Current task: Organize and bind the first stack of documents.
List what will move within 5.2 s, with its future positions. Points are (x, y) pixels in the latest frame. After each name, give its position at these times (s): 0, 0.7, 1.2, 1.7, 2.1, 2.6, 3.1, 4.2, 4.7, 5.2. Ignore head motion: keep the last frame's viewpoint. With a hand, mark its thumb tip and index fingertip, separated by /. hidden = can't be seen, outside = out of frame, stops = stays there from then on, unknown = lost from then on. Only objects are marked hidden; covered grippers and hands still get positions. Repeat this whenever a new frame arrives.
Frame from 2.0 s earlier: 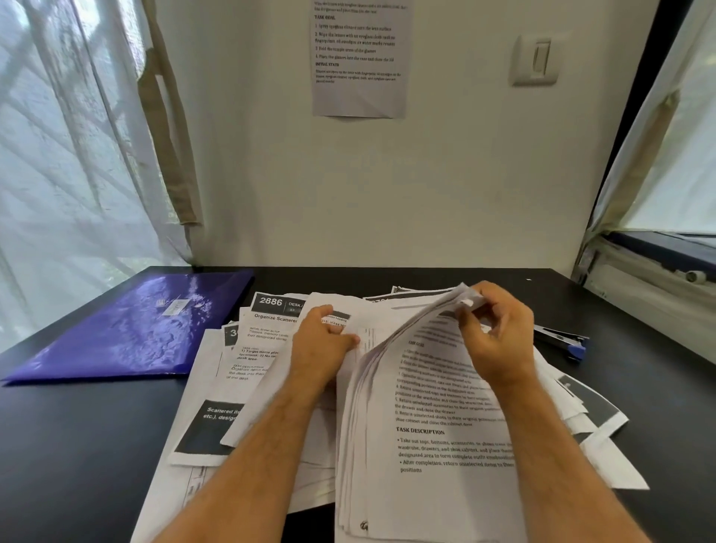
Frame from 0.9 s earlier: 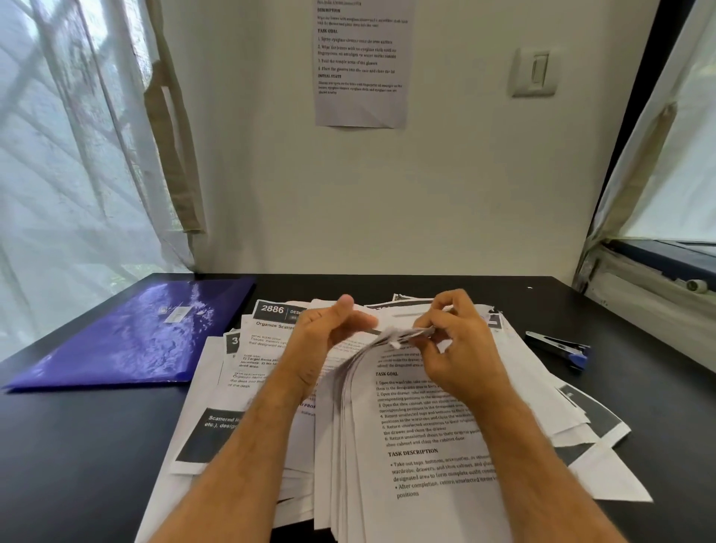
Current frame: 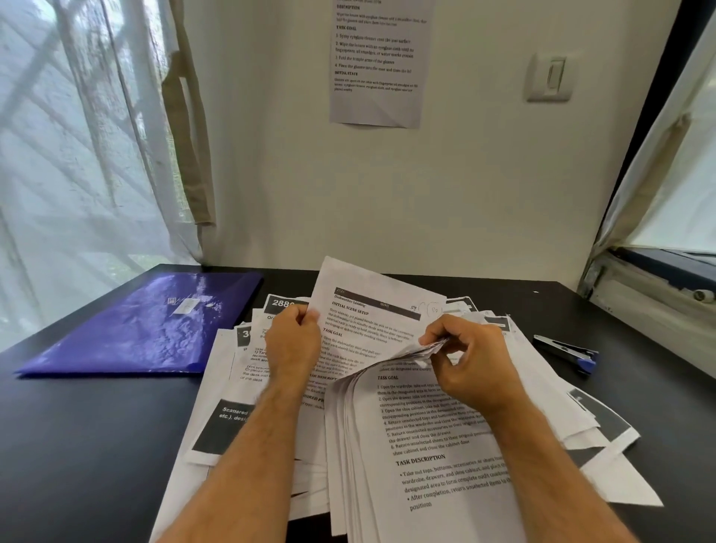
thick stack of printed documents: (427, 437) (375, 380) (401, 360) (395, 322) (384, 243) (403, 255) (392, 248) (393, 291) (405, 360) (391, 408)
left hand: (312, 307)/(316, 317) (329, 294)/(337, 313) (341, 311)/(342, 305) (359, 311)/(351, 289) (342, 245)/(338, 231) (360, 271)/(360, 263) (361, 280)/(353, 269) (358, 305)/(354, 303) (353, 318)/(365, 324) (318, 305)/(316, 294)
right hand: (425, 356)/(420, 346) (381, 287)/(373, 278) (430, 320)/(438, 325) (435, 312)/(434, 292) (417, 269)/(422, 256) (429, 273)/(440, 261) (418, 293)/(431, 276) (435, 299)/(433, 289) (438, 328)/(432, 321) (414, 342)/(405, 344)

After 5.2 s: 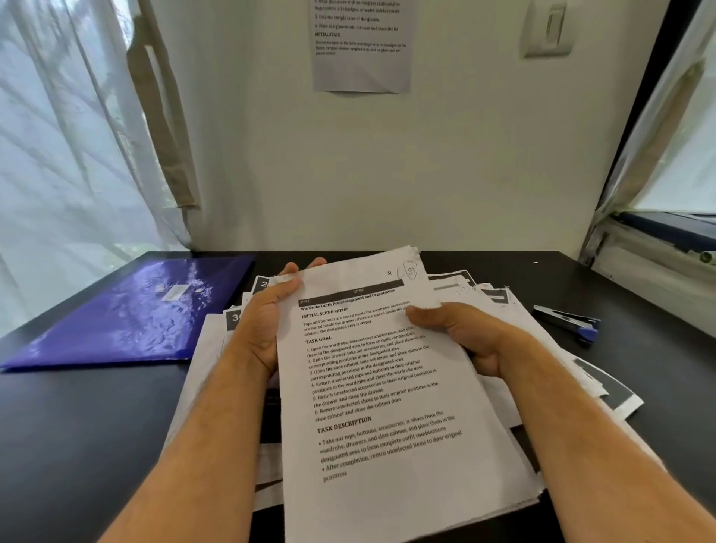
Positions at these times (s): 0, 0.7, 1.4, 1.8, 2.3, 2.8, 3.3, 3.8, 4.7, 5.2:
thick stack of printed documents: (386, 386) (392, 381) (394, 403) (401, 391) (398, 397) (407, 400) (403, 364) (405, 374) (426, 400) (469, 412)
left hand: (306, 284)/(303, 272) (345, 293)/(356, 301) (332, 301)/(335, 277) (324, 311)/(328, 282) (323, 274)/(305, 239) (416, 283)/(421, 290) (363, 291)/(360, 304) (364, 308)/(368, 308) (364, 296)/(368, 281) (493, 283)/(491, 304)
right hand: (407, 317)/(399, 321) (453, 261)/(430, 276) (439, 267)/(418, 293) (412, 309)/(409, 306) (409, 309)/(406, 312) (414, 305)/(413, 308) (441, 284)/(436, 289) (473, 261)/(452, 278) (480, 274)/(465, 293) (521, 285)/(502, 305)

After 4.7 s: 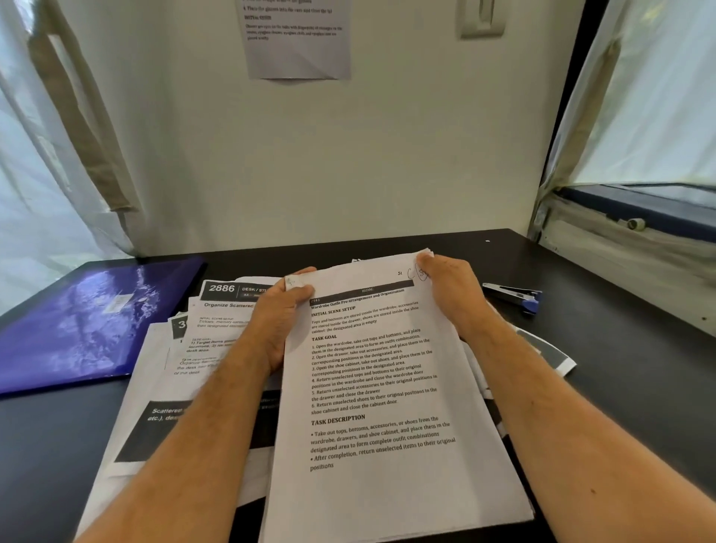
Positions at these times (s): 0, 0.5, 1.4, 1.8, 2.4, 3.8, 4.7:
thick stack of printed documents: (380, 386) (423, 392) (440, 408) (440, 412) (440, 405) (441, 399) (441, 398)
blue and silver stapler: (516, 298) (516, 298) (493, 293) (490, 260) (482, 274) (471, 265) (497, 295)
left hand: (313, 290)/(316, 274) (439, 266)/(439, 286) (445, 292)/(453, 289) (446, 295)/(456, 289) (447, 290)/(450, 282) (452, 274)/(450, 283) (450, 279)/(451, 282)
right hand: (423, 258)/(411, 278) (464, 265)/(448, 286) (501, 297)/(505, 294) (492, 254)/(497, 246) (484, 257)/(489, 267) (465, 257)/(465, 271) (495, 303)/(506, 304)

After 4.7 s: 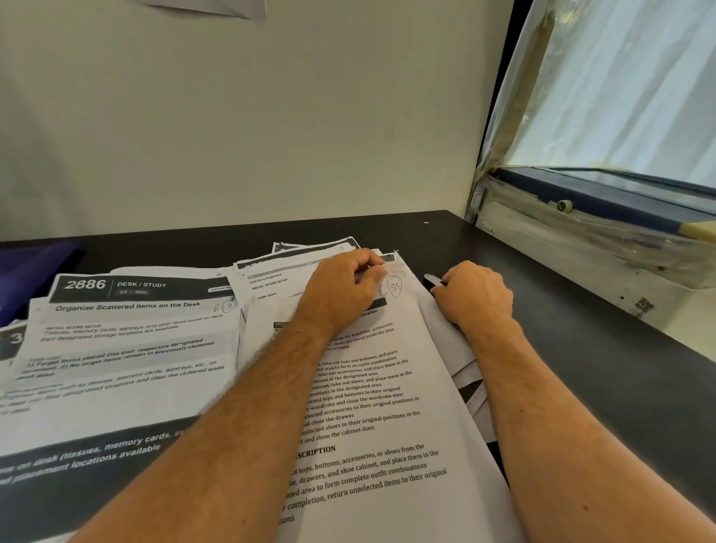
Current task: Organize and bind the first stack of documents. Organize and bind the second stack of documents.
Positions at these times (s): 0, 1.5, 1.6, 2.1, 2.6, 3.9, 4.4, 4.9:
thick stack of printed documents: (375, 403) outside outside hidden outside outside stops
blue and silver stapler: (435, 281) (446, 293) stops
white sheet with pale grey header: (280, 291) (280, 291) (280, 291) (280, 291) (280, 291) (335, 355) (334, 367) (343, 358)
left hand: (384, 265)/(386, 268) outside outside outside outside (297, 321)/(259, 288) (262, 293)/(224, 250) (259, 314)/(265, 305)
right hand: (434, 289)/(445, 290) (188, 331)/(167, 316) (76, 352)/(49, 339) outside outside (318, 326)/(335, 305) (315, 339)/(336, 314) (335, 331)/(346, 307)

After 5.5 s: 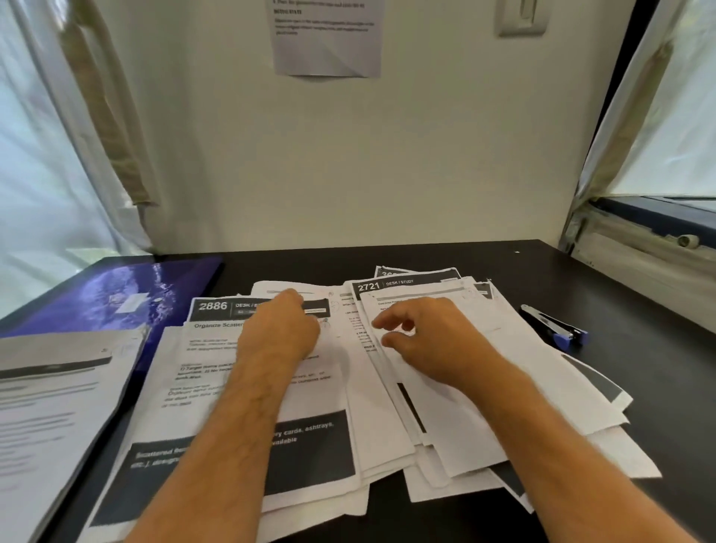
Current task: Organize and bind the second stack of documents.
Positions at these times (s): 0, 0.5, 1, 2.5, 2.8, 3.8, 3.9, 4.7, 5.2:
printed sheets headed 2886: (241, 397) (273, 398) (280, 421) (283, 421) (282, 428) (288, 428) (288, 429) (280, 414) (290, 375)
sheets with large-print numbered list: hidden hidden hidden hidden hidden (275, 318) (275, 316) (254, 285) (201, 208)
left hand: (312, 317)/(296, 308) (256, 330)/(199, 297) (266, 294)/(266, 313) (218, 275)/(211, 273) (189, 272)/(188, 272) (256, 322)/(218, 298) (257, 315)/(229, 298) (181, 264)/(191, 271) (139, 118)/(164, 110)
right hand: (379, 334)/(369, 320) (285, 373)/(290, 339) (314, 343)/(301, 339) (297, 342)/(300, 332) (288, 360)/(304, 345) (297, 365)/(307, 349) (297, 368)/(304, 351) (299, 320)/(290, 311) (257, 156)/(265, 94)

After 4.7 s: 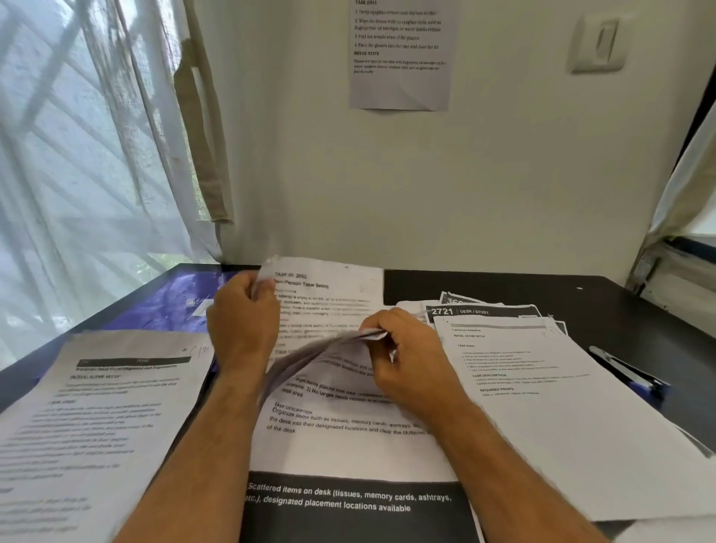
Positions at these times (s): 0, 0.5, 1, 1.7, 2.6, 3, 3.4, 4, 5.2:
printed sheets headed 2886: (352, 431) (364, 393) stops
sheets with large-print numbered list: (322, 302) (302, 232) (458, 142) (567, 441) (572, 469) (562, 469) (568, 462) (570, 472) (572, 468)
white sheet with pale grey header: (548, 409) (548, 409) (548, 409) (516, 336) (513, 344) (520, 378) (520, 365) hidden hidden
left hand: (262, 277)/(268, 285) (263, 155)/(282, 147) (416, 127)/(420, 100) (513, 352)/(474, 325) (485, 311)/(482, 315) (460, 323)/(432, 291) (451, 312)/(461, 296) (487, 349)/(454, 322) (480, 331)/(452, 300)
right hand: (365, 340)/(357, 330) (348, 187)/(362, 133) outside (567, 355)/(556, 344) (545, 358)/(531, 353) (535, 374)/(521, 362) (539, 362)/(525, 349) (560, 374)/(540, 367) (547, 370)/(525, 363)

